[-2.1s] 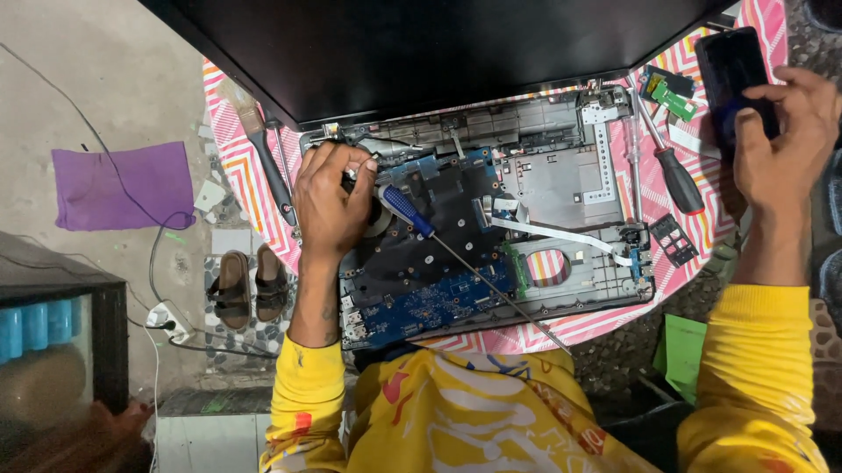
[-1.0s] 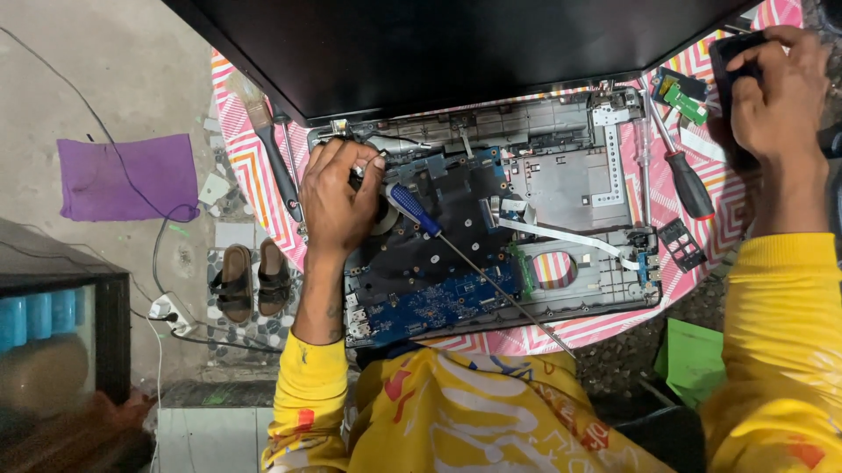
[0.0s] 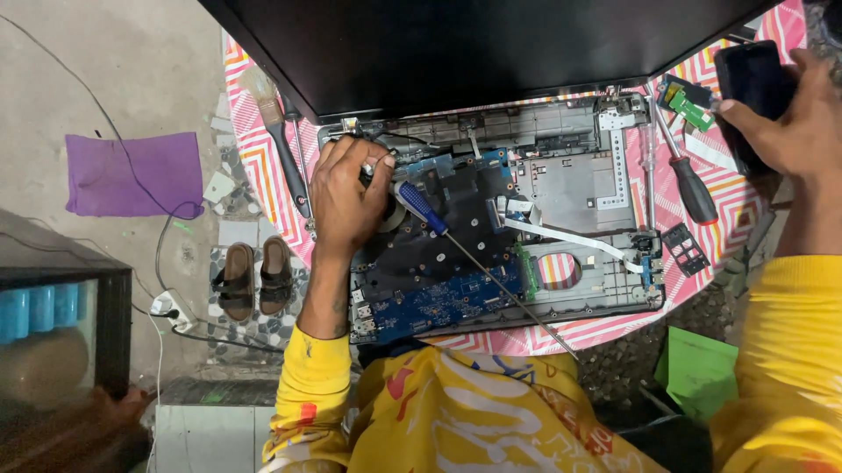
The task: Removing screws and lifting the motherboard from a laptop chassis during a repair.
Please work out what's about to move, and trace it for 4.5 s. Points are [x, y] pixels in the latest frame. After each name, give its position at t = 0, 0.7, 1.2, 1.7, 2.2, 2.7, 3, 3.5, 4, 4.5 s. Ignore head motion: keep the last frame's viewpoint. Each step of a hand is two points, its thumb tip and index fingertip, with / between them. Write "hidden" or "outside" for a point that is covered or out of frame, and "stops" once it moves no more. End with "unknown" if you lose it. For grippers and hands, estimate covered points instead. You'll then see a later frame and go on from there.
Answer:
black smartphone: [760, 102] [755, 99] [761, 97] [734, 119] stops
left hand: [387, 161]/[382, 162] [386, 162]/[380, 158] [386, 162]/[379, 158] [382, 163]/[375, 163] [388, 165]/[388, 155] [452, 139]/[470, 123] [454, 133]/[465, 128] [454, 129]/[462, 122] [516, 247]/[520, 245] [484, 322]/[483, 313]
right hand: [734, 107]/[799, 53] [726, 100]/[767, 68] [725, 100]/[729, 82] [640, 352]/[649, 318] [542, 384]/[540, 336] [508, 322]/[518, 302] [504, 317]/[512, 298] [506, 306]/[511, 294] [553, 306]/[562, 283] [582, 291]/[587, 289]

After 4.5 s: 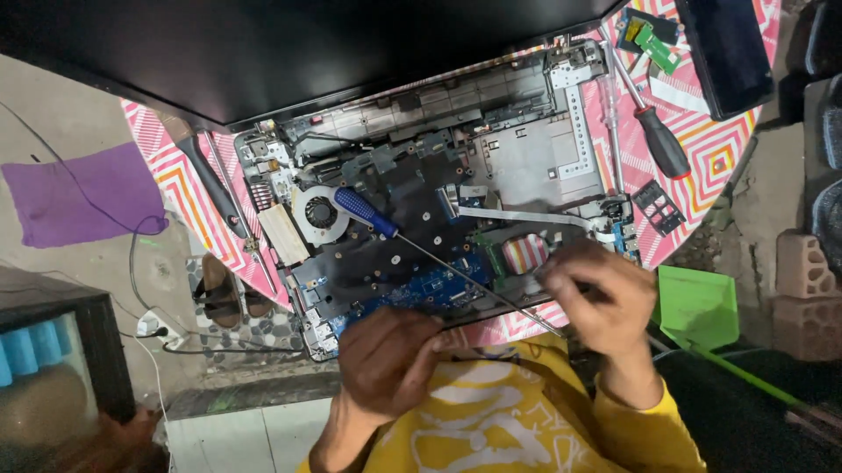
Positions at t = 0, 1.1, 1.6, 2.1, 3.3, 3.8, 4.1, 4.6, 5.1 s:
blue-handled screwdriver: [424, 251] [424, 251] [424, 251] [461, 218] [533, 170] [508, 159] stops
blue and black laptop motherboard: [392, 243] [374, 252] [361, 251] [361, 251] [365, 264] [378, 250] [372, 254] [363, 271] [336, 271]
long white ribbon cable: [533, 217] [533, 217] [533, 217] [533, 217] [524, 231] [527, 185] [498, 191] stops
left hand: [441, 336]/[438, 328] [327, 304]/[315, 284] [310, 300]/[290, 284] [322, 313]/[270, 282] [339, 341]/[308, 285] [338, 335]/[301, 284] [341, 340]/[307, 286] [345, 346]/[315, 294] [341, 345]/[309, 290]
right hand: [549, 280]/[554, 279] [532, 269]/[533, 254] [504, 276]/[510, 270] [512, 259]/[513, 252] [562, 247]/[567, 215] [548, 215]/[558, 192] [526, 231]/[532, 213] [475, 241]/[474, 227] [478, 281]/[471, 249]

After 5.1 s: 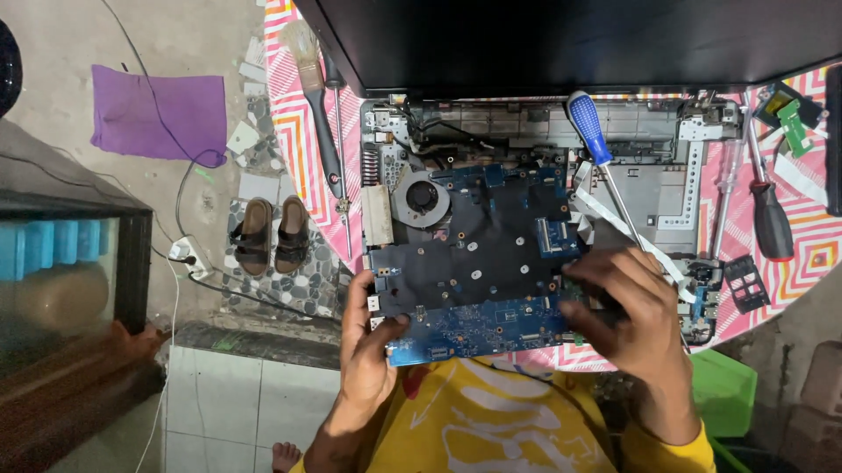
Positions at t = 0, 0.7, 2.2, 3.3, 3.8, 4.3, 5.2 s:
blue and black laptop motherboard: [474, 263] [489, 243] [511, 167] [477, 152] [470, 119] [476, 123] [503, 201]
silver laptop cooling fan: [422, 197] [416, 194] [418, 162] [418, 162] [418, 162] [418, 162] hidden
left hand: [400, 330]/[382, 266] [308, 292]/[328, 193] [517, 146]/[506, 137] [512, 140]/[506, 130] [470, 127]/[478, 101] [507, 110]/[496, 104] [317, 234]/[369, 192]
right hand: [564, 307]/[570, 274] [633, 260]/[617, 238] [584, 169]/[609, 132] [566, 157]/[540, 146] [574, 130]/[584, 126] [565, 138]/[561, 125] [574, 158]/[558, 143]

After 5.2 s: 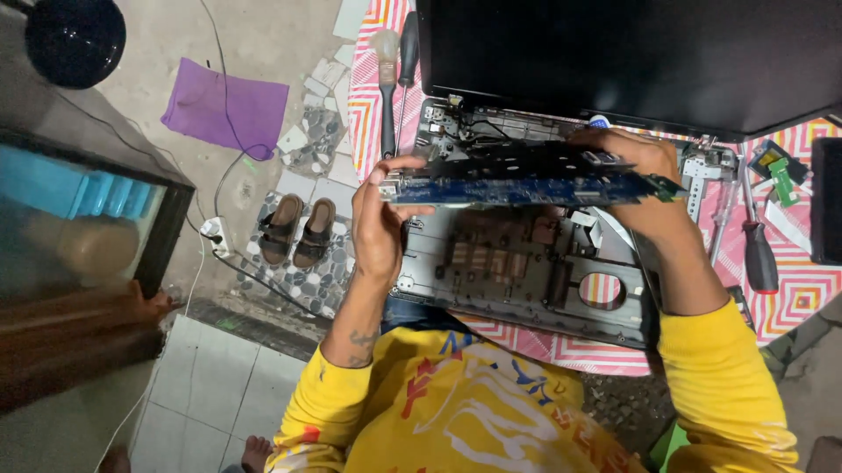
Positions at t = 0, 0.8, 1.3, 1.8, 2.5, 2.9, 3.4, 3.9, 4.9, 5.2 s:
blue and black laptop motherboard: [520, 181] [527, 152] [555, 110] [500, 218] [491, 234] [490, 229] [488, 225] [467, 229] [523, 136] [530, 104]
silver laptop cooling fan: hidden [458, 176] [461, 178] [459, 180] [455, 183] [455, 183] [455, 183] [455, 183] [467, 180] [478, 163]
left hand: [373, 169]/[416, 155] [468, 209]/[458, 176] [448, 197]/[445, 167] [416, 214]/[443, 213] [435, 375]/[437, 365] [465, 210]/[459, 184] [474, 205]/[455, 186] [414, 217]/[392, 171] [468, 194]/[459, 169] [492, 159]/[479, 143]
right hand: [579, 163]/[569, 149] [584, 174]/[575, 166] [572, 180]/[571, 204] [557, 233]/[546, 177] [571, 222]/[551, 184] [589, 228]/[548, 186] [551, 190]/[551, 169] [539, 245]/[546, 206] [590, 154]/[597, 136] [597, 112]/[603, 97]

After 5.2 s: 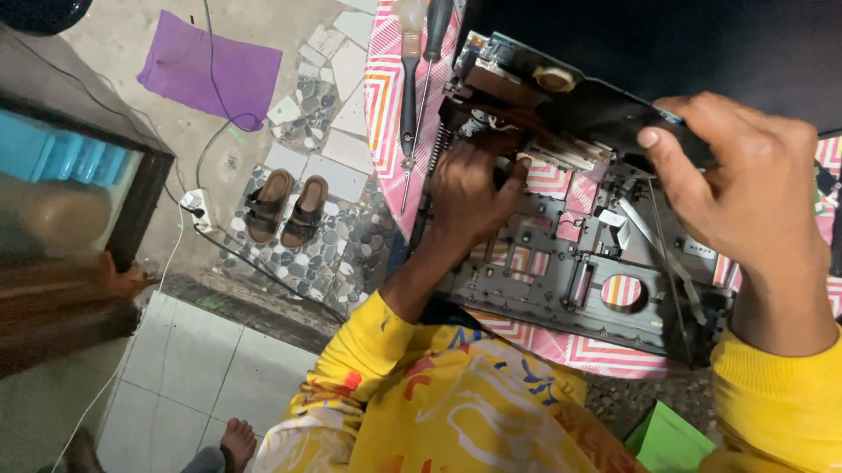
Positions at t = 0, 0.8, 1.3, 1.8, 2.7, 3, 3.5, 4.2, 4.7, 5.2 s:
blue and black laptop motherboard: [579, 116] [578, 96] [575, 107] [596, 103] [589, 115] [588, 116] [594, 148] [658, 150] [702, 167] [695, 153]
silver laptop cooling fan: [504, 171] hidden hidden [480, 189] [375, 229] [382, 223] [504, 316] [618, 251] [595, 301] outside
left hand: [520, 168]/[506, 150] [521, 149]/[518, 149] [510, 150]/[512, 157] [502, 175]/[499, 170] [329, 189]/[329, 187] [332, 181]/[329, 176] [509, 254]/[506, 242] [669, 206]/[669, 198] [714, 227]/[680, 198] [707, 220]/[698, 194]
right hand: [658, 133]/[667, 117] [662, 116]/[670, 98] [661, 124]/[686, 129] [675, 126]/[694, 123] [674, 141]/[693, 135] [668, 145]/[684, 136] [649, 192]/[674, 159] [691, 271]/[669, 246] [624, 320]/[617, 278] outside

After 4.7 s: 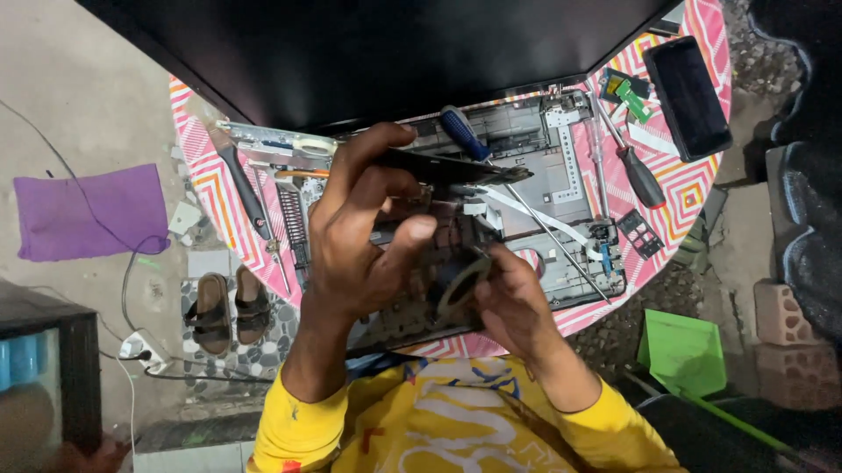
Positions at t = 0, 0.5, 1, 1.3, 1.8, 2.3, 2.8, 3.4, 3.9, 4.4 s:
blue and black laptop motherboard: [408, 163] [415, 144] [403, 145] [393, 164] [375, 159] [407, 141] [394, 76] [388, 80] [382, 89] [370, 98]
silver laptop cooling fan: [462, 282] [728, 225] [657, 220] [652, 215] [641, 208] stops
left hand: [440, 212]/[417, 192] [463, 192]/[442, 174] [450, 186]/[437, 171] [379, 197]/[409, 166] [228, 241]/[221, 230] [276, 266]/[270, 258] [316, 188]/[286, 162] [308, 188]/[307, 175] [317, 181]/[319, 184] [316, 186]/[309, 182]
right hand: [484, 291]/[466, 254] [742, 247]/[766, 238] [687, 222]/[690, 215] [626, 217]/[655, 186] [433, 182]/[448, 190] [466, 163]/[501, 183] [452, 124]/[458, 89] [445, 125]/[453, 103] [435, 133]/[442, 110] [429, 144]/[436, 116]

